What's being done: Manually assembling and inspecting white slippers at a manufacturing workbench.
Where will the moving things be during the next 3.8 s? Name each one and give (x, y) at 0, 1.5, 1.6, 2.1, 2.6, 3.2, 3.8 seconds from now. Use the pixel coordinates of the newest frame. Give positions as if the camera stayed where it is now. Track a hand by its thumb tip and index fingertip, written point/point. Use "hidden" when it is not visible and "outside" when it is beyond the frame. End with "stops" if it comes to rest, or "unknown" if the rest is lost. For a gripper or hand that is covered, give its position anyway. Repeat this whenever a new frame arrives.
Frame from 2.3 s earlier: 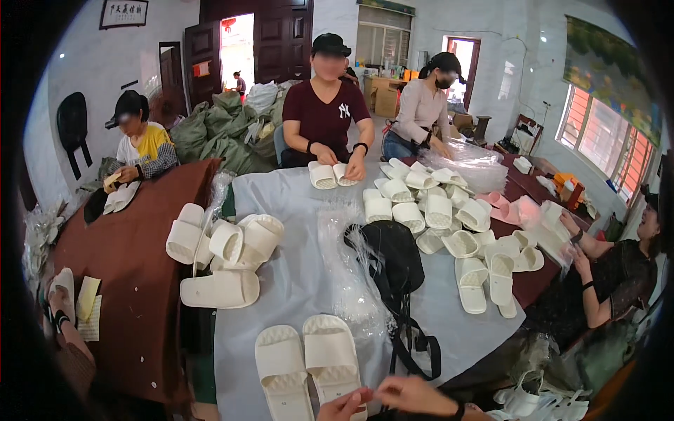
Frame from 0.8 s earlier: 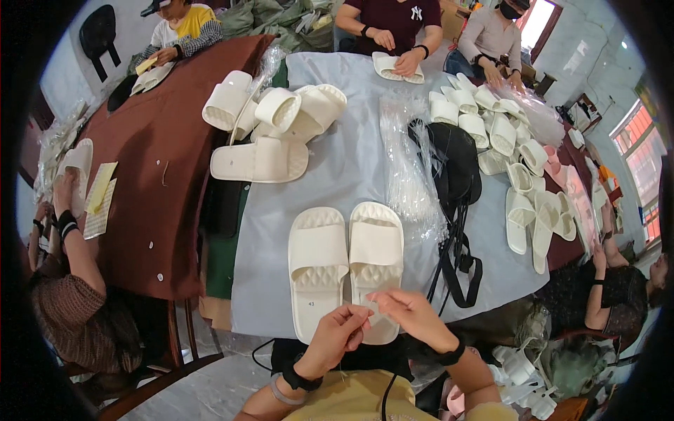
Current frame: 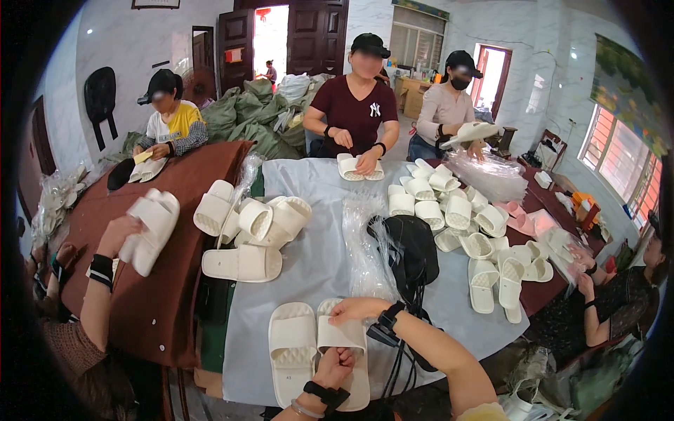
white slipper (left foot): (293, 349) (283, 341) (284, 341) (293, 359) (288, 353) (280, 356) (279, 355)
white slipper (right foot): (343, 347) (341, 365) stops
left hand: (341, 342)/(337, 345) (294, 364)/(307, 365) (297, 362)/(310, 363) (307, 382)/(312, 381) (309, 369)/(311, 370) (302, 354)/(306, 356) (297, 345)/(300, 346)
right hand: (330, 322)/(332, 323) (300, 322)/(298, 321) (299, 323)/(295, 323) (301, 339)/(301, 349) (305, 341)/(301, 341) (295, 323)/(294, 328) (289, 314)/(288, 314)

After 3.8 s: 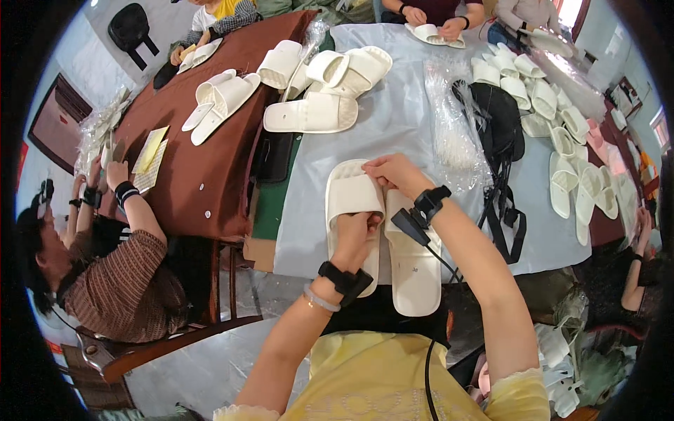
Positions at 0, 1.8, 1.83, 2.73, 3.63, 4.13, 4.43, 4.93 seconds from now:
left hand: (372, 208)/(375, 209) (373, 190)/(372, 189) (373, 190)/(372, 189) (377, 199)/(376, 200) (380, 197)/(377, 200) (378, 197)/(375, 199) (374, 198)/(372, 200) (372, 194)/(367, 199)
right hand: (367, 171)/(364, 172) (393, 193)/(395, 192) (394, 192)/(396, 192) (385, 198)/(390, 193) (392, 197)/(394, 194) (392, 198)/(394, 194) (389, 199)/(391, 194) (380, 199)/(382, 196)

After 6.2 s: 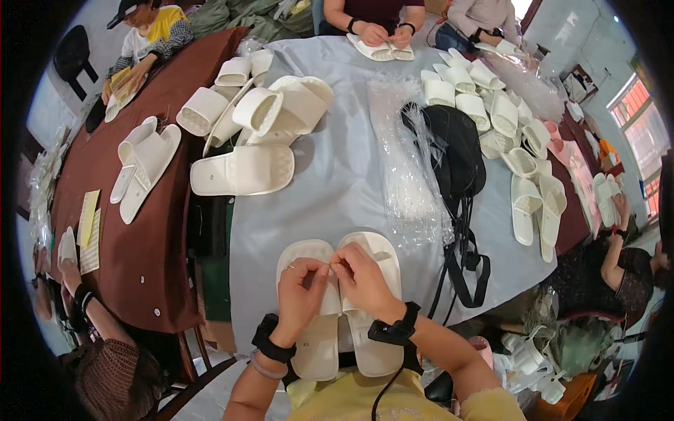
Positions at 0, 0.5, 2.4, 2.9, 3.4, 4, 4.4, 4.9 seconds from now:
white slipper (left foot): (242, 171) (242, 171) (242, 171) (242, 171) (242, 171) (279, 151) (336, 240) (317, 264)
white slipper (right foot): (259, 112) (259, 112) (259, 112) (259, 112) (259, 112) (281, 96) (407, 272) (369, 249)
right hand: (336, 265)/(337, 260) (334, 266)/(337, 261) (452, 338)/(448, 327) (386, 339)/(379, 332) (417, 348)/(412, 343) (408, 344)/(402, 339) (386, 331)/(403, 285) (399, 299)/(412, 272)

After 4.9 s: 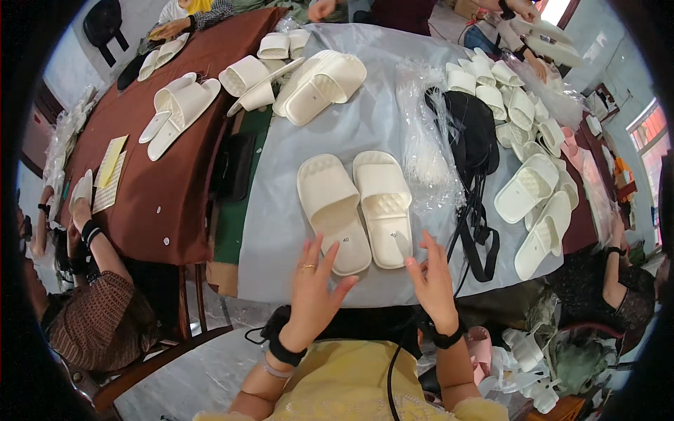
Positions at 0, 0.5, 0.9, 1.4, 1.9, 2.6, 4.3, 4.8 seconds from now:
white slipper (left foot): (333, 212) (330, 230) stops
white slipper (right foot): (383, 207) (385, 228) (386, 240) stops
left hand: (351, 277)/(339, 244) (353, 310)/(351, 270) (378, 305)/(389, 271) (380, 299)/(388, 265) (412, 269)/(417, 271) (360, 300)/(375, 301) (371, 246)/(379, 247) (339, 263)/(350, 254)
right hand: (408, 261)/(422, 236) (403, 293)/(403, 272) (478, 205)/(478, 201) (471, 188)/(470, 188) (401, 321)/(403, 316) (435, 243)/(436, 237) (377, 175)/(373, 172) (357, 186)/(356, 184)

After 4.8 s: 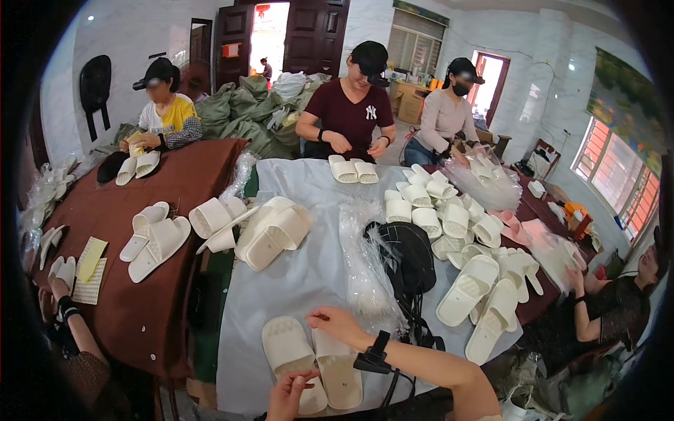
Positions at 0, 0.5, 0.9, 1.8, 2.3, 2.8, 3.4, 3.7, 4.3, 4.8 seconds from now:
white slipper (left foot): (292, 360) (292, 360) (286, 361) (279, 363) (281, 367) (282, 365) (302, 390) stops
black smartphone: (204, 296) (204, 296) (204, 296) (204, 296) (200, 327) (194, 312) hidden hidden hidden hidden
left hand: (301, 379)/(310, 372) (304, 372)/(314, 374) (298, 370)/(305, 367) (299, 364)/(302, 359) (228, 309)/(220, 290) (201, 291)/(198, 276) (288, 318)/(287, 311) (318, 355)/(318, 350) (314, 359)/(315, 353) (316, 363)/(317, 355)
right hand: (310, 319)/(310, 316) (301, 324)/(299, 322) (304, 333)/(303, 332) (299, 336)/(297, 335) (301, 328)/(300, 325) (302, 328)/(300, 325) (305, 323)/(303, 320) (321, 340)/(318, 337) (333, 361)/(332, 357) (329, 367)/(331, 364)

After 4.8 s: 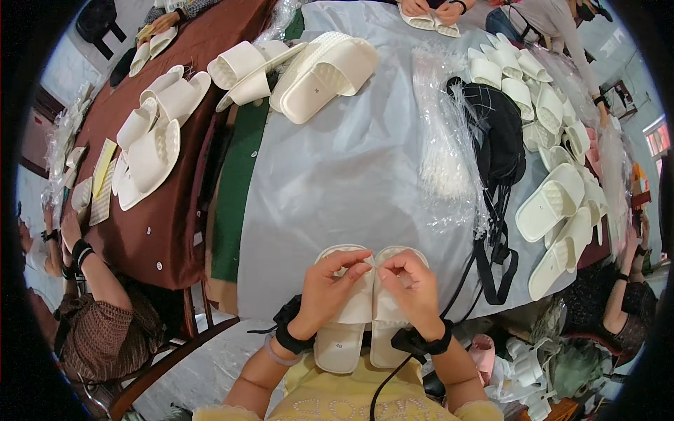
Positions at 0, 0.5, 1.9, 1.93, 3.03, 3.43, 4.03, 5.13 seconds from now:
left hand: (366, 266)/(368, 254) (363, 265)/(364, 254) (365, 267)/(364, 265) (365, 267)/(364, 265) (364, 268)/(357, 266) stops
right hand: (381, 273)/(384, 268) (382, 271)/(385, 267) (376, 274)/(380, 269) (376, 274)/(380, 269) (373, 273)/(373, 267) (372, 272)/(375, 266) (373, 271)/(376, 268) (371, 273)/(369, 268)

